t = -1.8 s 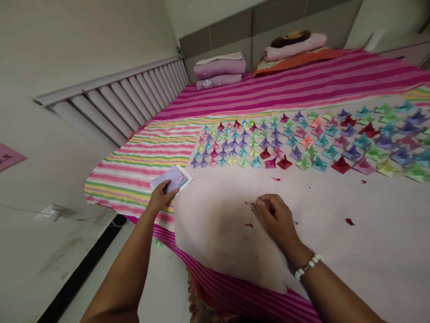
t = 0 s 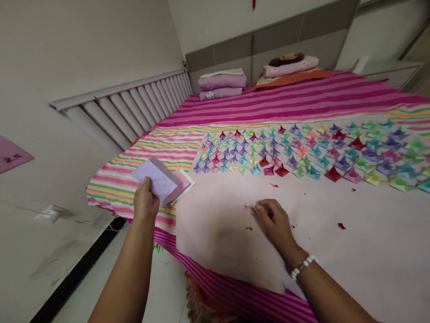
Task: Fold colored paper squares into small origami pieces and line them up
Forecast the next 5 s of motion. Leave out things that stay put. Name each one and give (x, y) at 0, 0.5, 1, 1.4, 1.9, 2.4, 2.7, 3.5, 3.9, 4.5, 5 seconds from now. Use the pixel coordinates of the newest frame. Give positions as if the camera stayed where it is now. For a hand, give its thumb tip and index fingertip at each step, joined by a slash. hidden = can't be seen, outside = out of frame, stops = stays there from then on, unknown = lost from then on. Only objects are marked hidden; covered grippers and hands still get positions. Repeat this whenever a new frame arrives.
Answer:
lavender paper square: (157, 179) (225, 209) (263, 223) (264, 243) (259, 214) (246, 215) (248, 221) (266, 230) (265, 225) stops
left hand: (146, 178)/(153, 175) (221, 198)/(228, 197) (260, 226)/(246, 197) (268, 246)/(268, 241) (232, 205)/(243, 204) (247, 212)/(249, 200) (251, 220)/(254, 213) (252, 219)/(265, 228) (256, 226)/(254, 215) (246, 218)/(253, 215) (251, 223)/(258, 210)
right hand: (257, 206)/(257, 206) (259, 212)/(257, 206) (269, 221)/(274, 234) (274, 222)/(276, 227) (280, 220)/(282, 219) (276, 228)/(278, 213) (279, 227)/(283, 206) (274, 227)/(278, 228) (279, 230)/(277, 226) (274, 241)/(264, 230) (278, 244)/(263, 236)

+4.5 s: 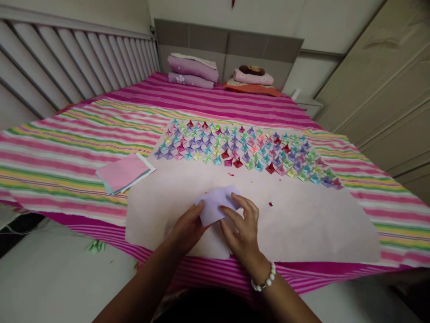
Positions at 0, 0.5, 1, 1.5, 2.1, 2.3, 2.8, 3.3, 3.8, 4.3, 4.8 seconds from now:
lavender paper square: (218, 205) (219, 202) (217, 211) (208, 200) (203, 200) (206, 199) (209, 198) (217, 231) (209, 204) stops
left hand: (205, 200)/(212, 198) (210, 204)/(217, 193) (201, 199)/(211, 197) (208, 197)/(215, 188) (204, 200)/(212, 189) (207, 203)/(214, 193) (207, 205)/(214, 202) (216, 218)/(221, 226) (209, 204)/(211, 194) (210, 205)/(212, 192) (217, 209)/(223, 209)
right hand: (226, 217)/(220, 208) (229, 219)/(219, 214) (235, 202)/(233, 196) (229, 208)/(229, 193) (225, 218)/(217, 210) (222, 218)/(216, 214) (222, 212)/(221, 215) (224, 207)/(225, 206) (223, 205)/(225, 207) (224, 221)/(218, 217) (222, 212)/(225, 205)

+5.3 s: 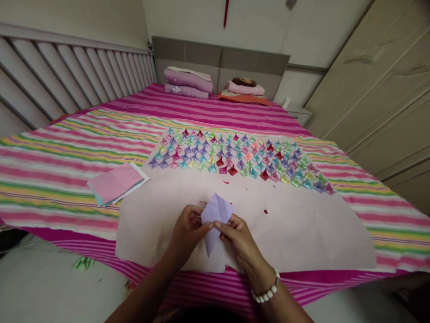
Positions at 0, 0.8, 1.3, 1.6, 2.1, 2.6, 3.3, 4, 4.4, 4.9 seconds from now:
lavender paper square: (215, 218) (217, 227) (217, 225) (217, 224) (213, 225) (216, 227) (217, 216) (216, 222) (214, 222) (214, 218)
left hand: (214, 223)/(202, 217) (213, 226)/(212, 216) (214, 221)/(211, 227) (210, 216)/(208, 227) (212, 218)/(208, 229) (210, 218)/(209, 230) (217, 217)/(211, 208) (209, 219)/(213, 203) (210, 216)/(209, 199) (214, 213)/(211, 208)
right hand: (215, 222)/(216, 222) (224, 214)/(223, 220) (215, 221)/(215, 220) (216, 216)/(220, 222) (223, 210)/(221, 215) (219, 218)/(219, 214) (216, 217)/(214, 220) (222, 219)/(213, 214) stops

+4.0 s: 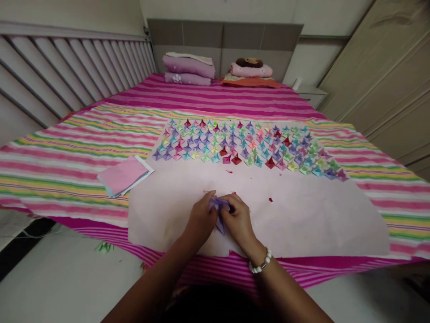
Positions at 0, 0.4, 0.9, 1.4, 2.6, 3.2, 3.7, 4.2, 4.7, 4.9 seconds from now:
lavender paper square: (219, 210) (218, 210) (217, 206) (216, 206) (206, 199) (214, 197) (218, 192) (218, 195) stops
left hand: (212, 207)/(216, 192) (214, 205)/(212, 188) (217, 201)/(214, 197) (215, 203)/(215, 195) (214, 203)/(215, 201) (211, 189)/(218, 201) (215, 205)/(214, 193) (222, 200)/(211, 177) (224, 203)/(222, 192) (223, 209)/(222, 203)
right hand: (225, 207)/(216, 202) (224, 206)/(214, 201) (225, 204)/(216, 199) (224, 202)/(217, 197) (217, 208)/(221, 202) (218, 208)/(224, 210) (220, 207)/(225, 209) (221, 206)/(223, 206) stops

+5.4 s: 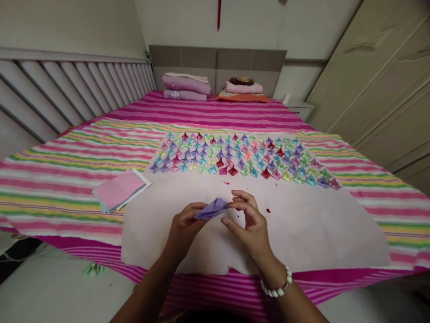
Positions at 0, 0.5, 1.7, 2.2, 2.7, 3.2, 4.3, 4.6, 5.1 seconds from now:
lavender paper square: (212, 209) (217, 216) (220, 217) (220, 214) (216, 216) (219, 209) (213, 218) (214, 219) (215, 229)
left hand: (210, 216)/(213, 214) (215, 223)/(218, 220) (209, 224)/(218, 223) (215, 224)/(221, 222) (216, 218)/(203, 195) (214, 214)/(215, 207) (207, 213)/(216, 215) (207, 223)/(211, 213) (206, 224)/(214, 221)
right hand: (224, 217)/(228, 205) (221, 224)/(220, 220) (225, 226)/(224, 199) (218, 221)/(221, 204) (216, 220)/(219, 203) (219, 210)/(226, 195) (220, 221)/(222, 217) (219, 222)/(223, 219) (220, 224)/(220, 218)

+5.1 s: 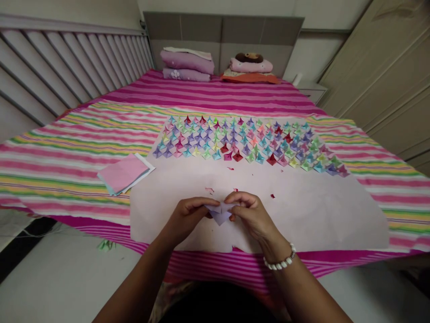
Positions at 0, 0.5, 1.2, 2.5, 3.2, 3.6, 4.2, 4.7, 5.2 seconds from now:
lavender paper square: (220, 212) (219, 214) (217, 198) (224, 208) (220, 195) (218, 198) (222, 199) (223, 193) (220, 193)
left hand: (212, 207)/(219, 204) (217, 210)/(221, 208) (220, 205)/(221, 209) (220, 210)/(217, 216) (223, 200)/(219, 199) (216, 201)/(219, 197) (222, 197)/(226, 194) (223, 193)/(224, 195) (227, 193)/(223, 198)
right hand: (226, 207)/(226, 201) (223, 208)/(222, 199) (224, 197)/(226, 200) (224, 206)/(221, 204) (224, 200)/(219, 201) (227, 201)/(216, 197) (226, 194)/(224, 192) (230, 192)/(226, 187) (219, 202)/(226, 204)

